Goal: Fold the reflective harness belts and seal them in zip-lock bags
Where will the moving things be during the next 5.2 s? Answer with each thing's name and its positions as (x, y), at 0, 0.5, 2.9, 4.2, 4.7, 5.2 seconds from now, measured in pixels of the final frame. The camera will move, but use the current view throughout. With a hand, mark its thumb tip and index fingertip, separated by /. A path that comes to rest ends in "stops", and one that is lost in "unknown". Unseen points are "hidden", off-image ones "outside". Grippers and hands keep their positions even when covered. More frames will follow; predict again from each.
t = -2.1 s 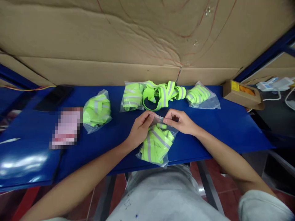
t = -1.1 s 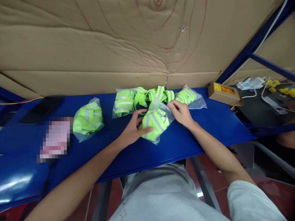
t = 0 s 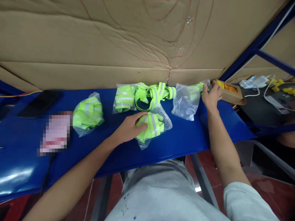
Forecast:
bagged reflective harness: (152, 126) (129, 129) (114, 123) stops
bagged reflective harness: (205, 84) (200, 92) stops
neon reflective harness belt: (153, 95) (152, 94) (164, 98) hidden (111, 78) (126, 53)
left hand: (148, 123)/(147, 113) (125, 123)/(134, 112) (157, 96)/(157, 89) unknown

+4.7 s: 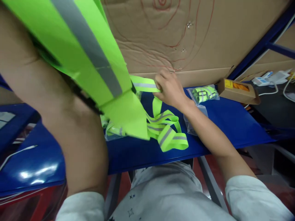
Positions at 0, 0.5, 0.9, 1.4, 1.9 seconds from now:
neon reflective harness belt: (118, 86) (130, 64) (153, 76) (166, 86) (162, 91)
right hand: (154, 93)/(154, 89) (156, 100)/(152, 85) (205, 17)/(162, 33) (171, 68)/(160, 58) (169, 76)/(152, 55)

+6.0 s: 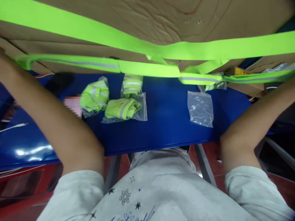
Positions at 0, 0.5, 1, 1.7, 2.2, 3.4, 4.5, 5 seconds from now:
neon reflective harness belt: hidden hidden (167, 79) (166, 77) (166, 77) (182, 48) (185, 54) (172, 81)

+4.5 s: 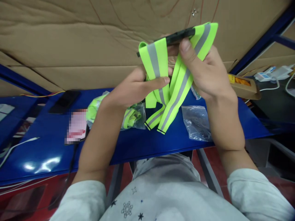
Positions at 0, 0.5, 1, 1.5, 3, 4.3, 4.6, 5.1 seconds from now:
neon reflective harness belt: (170, 74) (164, 92) (168, 82) (161, 94) (162, 88) (177, 76) (173, 80) (162, 87)
left hand: (172, 80)/(176, 73) (175, 92)/(178, 74) (179, 96)/(178, 84) (175, 97)/(174, 87) (179, 97)/(179, 94) (183, 107)/(182, 98) (178, 109)/(178, 98) (177, 99)/(178, 92)
right hand: (176, 34)/(169, 52) (170, 75)/(168, 49) (171, 51)/(176, 56) (160, 83)/(157, 72) (159, 79)/(155, 68) (187, 34)/(180, 48) (169, 52)/(172, 60) (157, 87)/(150, 67)

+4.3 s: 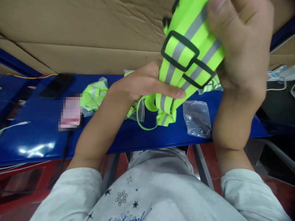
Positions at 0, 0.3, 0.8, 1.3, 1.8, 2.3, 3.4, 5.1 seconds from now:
neon reflective harness belt: (184, 61) (178, 66) (165, 75) (178, 68) (185, 61) (181, 55) (177, 48) (179, 29)
left hand: (187, 99)/(186, 89) (181, 102)/(181, 90) (180, 90)/(182, 82) (183, 103)/(185, 92) (189, 103)/(194, 95) (178, 103)/(178, 98) (180, 99)/(185, 90) (171, 44)/(149, 40)
right hand: outside/(191, 24) (178, 27)/(180, 41) (159, 74)/(152, 49) (166, 63)/(172, 53) (174, 53)/(177, 30) (178, 31)/(182, 53) (173, 66)/(165, 6) outside

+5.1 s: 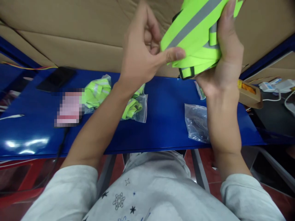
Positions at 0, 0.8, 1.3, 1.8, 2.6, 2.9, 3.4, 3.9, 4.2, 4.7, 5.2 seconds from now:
clear zip-lock bag: (197, 123) (197, 123) (197, 123) (197, 123) (166, 102) (160, 105) (162, 104) (161, 107) (162, 110) (157, 106) (155, 104)
neon reflective harness belt: (196, 37) (189, 42) (192, 37) (216, 77) (191, 102) (190, 100) (189, 106) (188, 114) (187, 121) (182, 111) (178, 105)
left hand: (187, 50)/(164, 44) (193, 31)/(204, 39) (187, 36)/(202, 52) (201, 100)/(194, 79) (165, 94)/(166, 74) (174, 117)/(174, 88) (174, 116)/(179, 92) (174, 121)/(185, 99) (174, 125)/(189, 105) (172, 118)/(183, 97) (171, 114)/(175, 86)
right hand: (217, 7)/(192, 4) (201, 37)/(191, 29) (187, 29)/(180, 11) (210, 80)/(211, 74) (186, 109)/(185, 97) (187, 101)/(184, 98) (187, 104)/(183, 104) (184, 111)/(183, 114) (181, 118)/(184, 121) (179, 109)/(180, 107) (176, 99)/(178, 98)

